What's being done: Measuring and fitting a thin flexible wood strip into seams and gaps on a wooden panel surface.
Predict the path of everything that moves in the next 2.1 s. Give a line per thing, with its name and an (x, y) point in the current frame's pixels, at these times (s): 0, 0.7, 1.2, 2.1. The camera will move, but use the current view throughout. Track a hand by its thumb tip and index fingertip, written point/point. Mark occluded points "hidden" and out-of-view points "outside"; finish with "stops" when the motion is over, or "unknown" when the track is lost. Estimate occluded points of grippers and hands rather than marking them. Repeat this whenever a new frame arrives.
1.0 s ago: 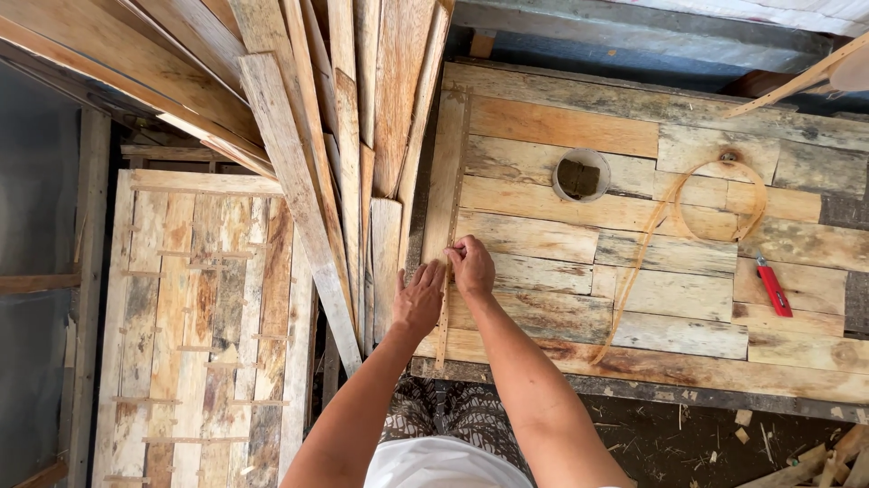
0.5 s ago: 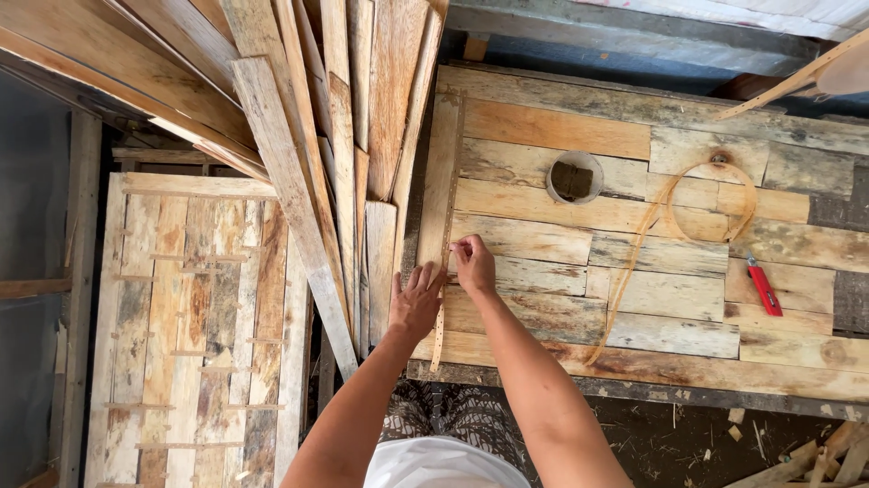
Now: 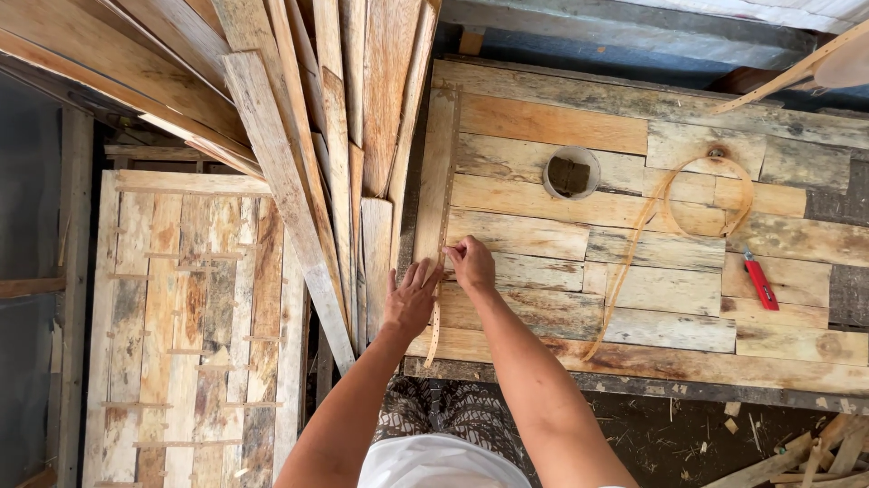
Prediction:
left hand: (435, 298)/(440, 264) (422, 292)/(433, 262) stops
right hand: (442, 248)/(456, 252) (440, 256)/(461, 253) (442, 270)/(460, 254) (438, 275)/(458, 280)

